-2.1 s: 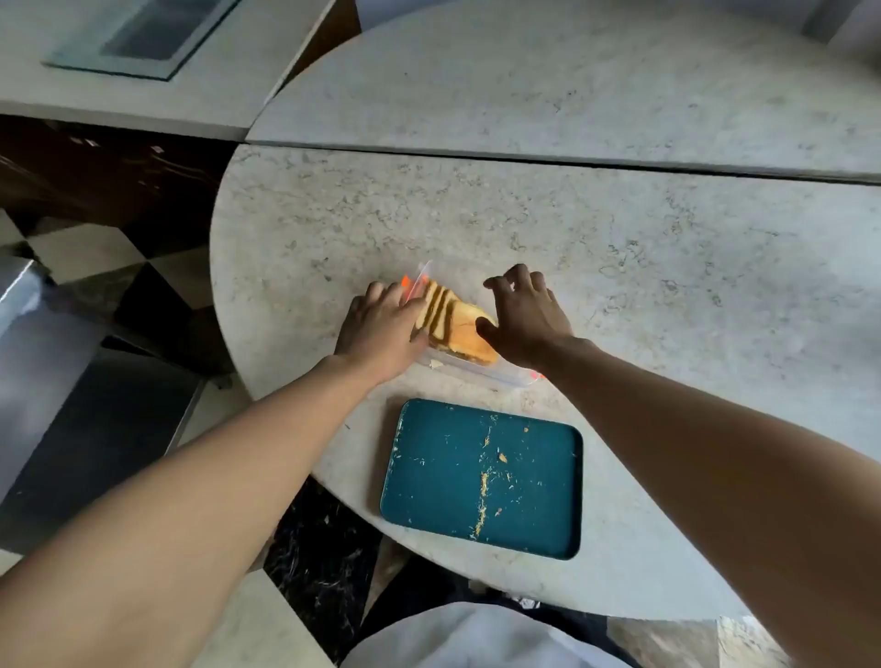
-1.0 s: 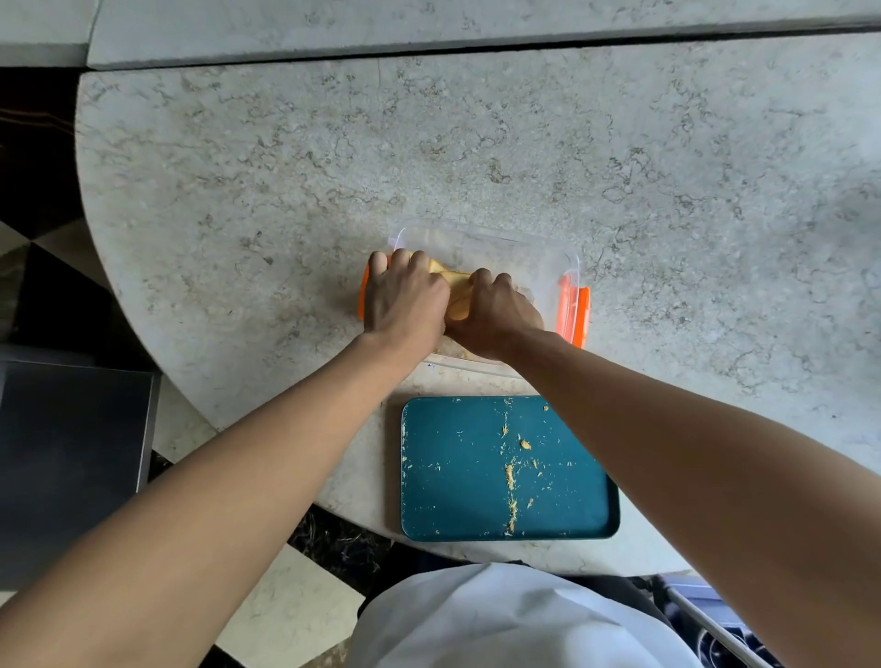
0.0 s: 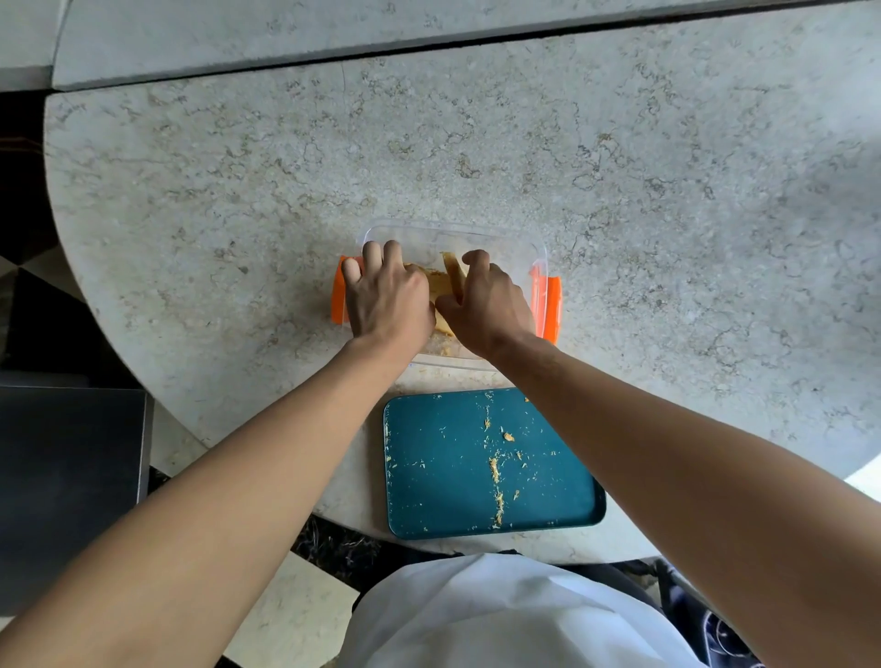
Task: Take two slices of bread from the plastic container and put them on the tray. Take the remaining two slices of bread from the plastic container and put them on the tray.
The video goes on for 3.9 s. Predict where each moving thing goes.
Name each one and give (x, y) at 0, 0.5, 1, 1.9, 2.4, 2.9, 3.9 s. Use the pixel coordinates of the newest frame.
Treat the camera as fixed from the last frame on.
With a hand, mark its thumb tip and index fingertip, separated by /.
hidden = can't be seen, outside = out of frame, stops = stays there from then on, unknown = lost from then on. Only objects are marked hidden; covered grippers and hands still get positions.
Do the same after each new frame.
slice of white bread: (453, 275) (452, 279) (456, 278) (472, 273) (598, 431) (551, 427) (542, 432)
slice of white bread: (436, 289) (438, 289) (433, 289) (422, 289) (401, 441) (451, 441) (445, 435)
left hand: (409, 303)/(401, 296) (417, 294)/(405, 265) (420, 298)/(415, 269) (417, 297)/(417, 271) (388, 462)/(378, 423) (441, 449)/(438, 427) (370, 361)/(384, 358)
right hand: (448, 298)/(467, 267) (443, 301)/(462, 284) (448, 292)/(464, 284) (493, 280)/(497, 283) (625, 438)/(609, 429) (568, 428)/(561, 422) (542, 353)/(535, 327)

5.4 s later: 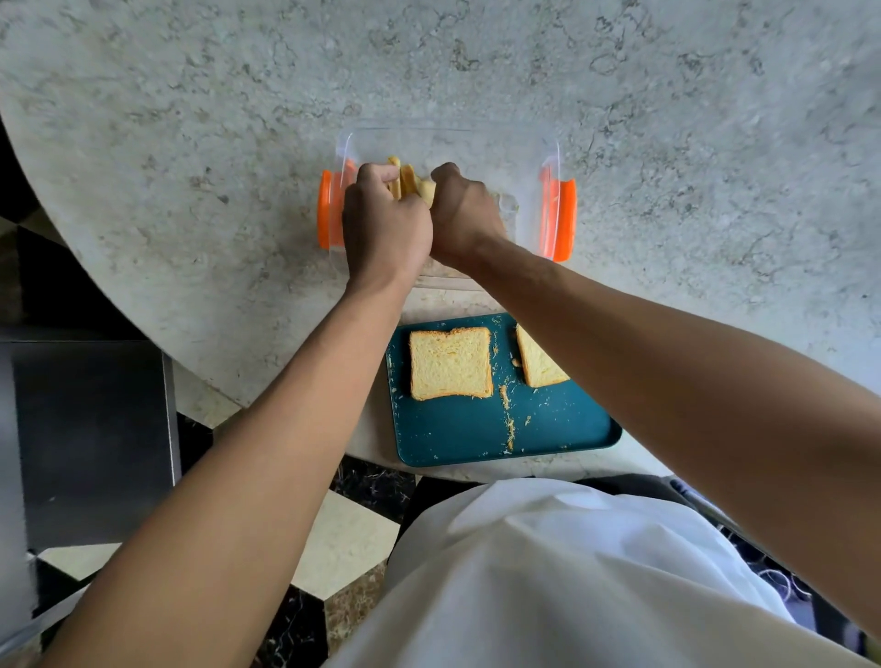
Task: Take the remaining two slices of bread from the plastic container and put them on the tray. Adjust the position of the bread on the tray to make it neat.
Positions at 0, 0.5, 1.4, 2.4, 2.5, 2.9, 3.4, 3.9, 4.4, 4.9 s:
slice of white bread: (424, 190) (451, 191) (572, 294) (590, 413) stops
slice of white bread: (396, 176) (403, 179) (391, 288) (457, 414) (456, 413) (455, 413) (463, 414) (463, 414) (455, 414) (450, 429)
left hand: (404, 196)/(397, 167) (415, 203)/(389, 182) (378, 323)/(379, 290) (448, 427)/(440, 407) (447, 423)/(428, 399) (447, 426)/(411, 393) (436, 394)/(405, 357) (423, 377)/(396, 344) (423, 402)/(395, 367) (424, 426)/(395, 394)
right hand: (420, 200)/(438, 193) (443, 203)/(465, 182) (591, 315)/(583, 301) (601, 418)/(624, 364) (604, 418)/(626, 364) (607, 417)/(615, 370) (512, 390)/(505, 356) (471, 377)/(471, 358) (477, 402)/(474, 360) (477, 425)/(472, 404)

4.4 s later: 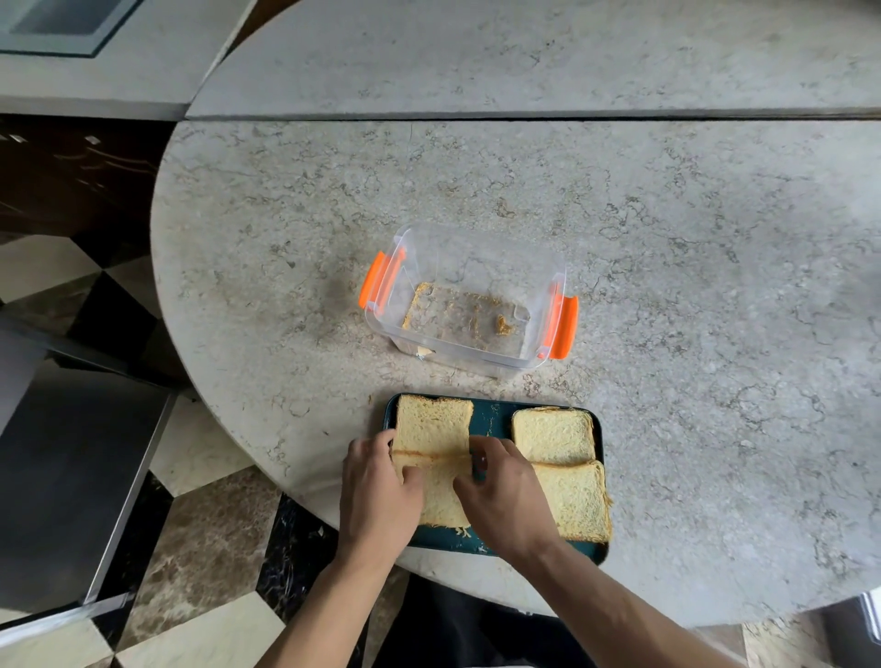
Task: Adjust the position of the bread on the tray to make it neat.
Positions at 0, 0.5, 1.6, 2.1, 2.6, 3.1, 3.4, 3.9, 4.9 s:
slice of white bread: (571, 500) (571, 500) (571, 500) (571, 500) (571, 500) (571, 500) (571, 500) (562, 525) (535, 515)
slice of white bread: (438, 492) (429, 504) (415, 501) stops
left hand: (410, 466)/(391, 427) (403, 494)/(384, 456) (397, 449)/(379, 418) (392, 447)/(386, 408) (489, 446)/(487, 427) (519, 462)/(528, 462) (529, 453)/(524, 440) (534, 502)/(516, 483) (465, 470)/(460, 425)
right hand: (462, 475)/(467, 437) (457, 502)/(456, 482) (456, 443)/(467, 440) (439, 436)/(455, 426) (566, 436)/(569, 414) (592, 466)/(602, 446) (599, 475)/(610, 454) (596, 500)/(597, 494) (538, 502)/(533, 454)

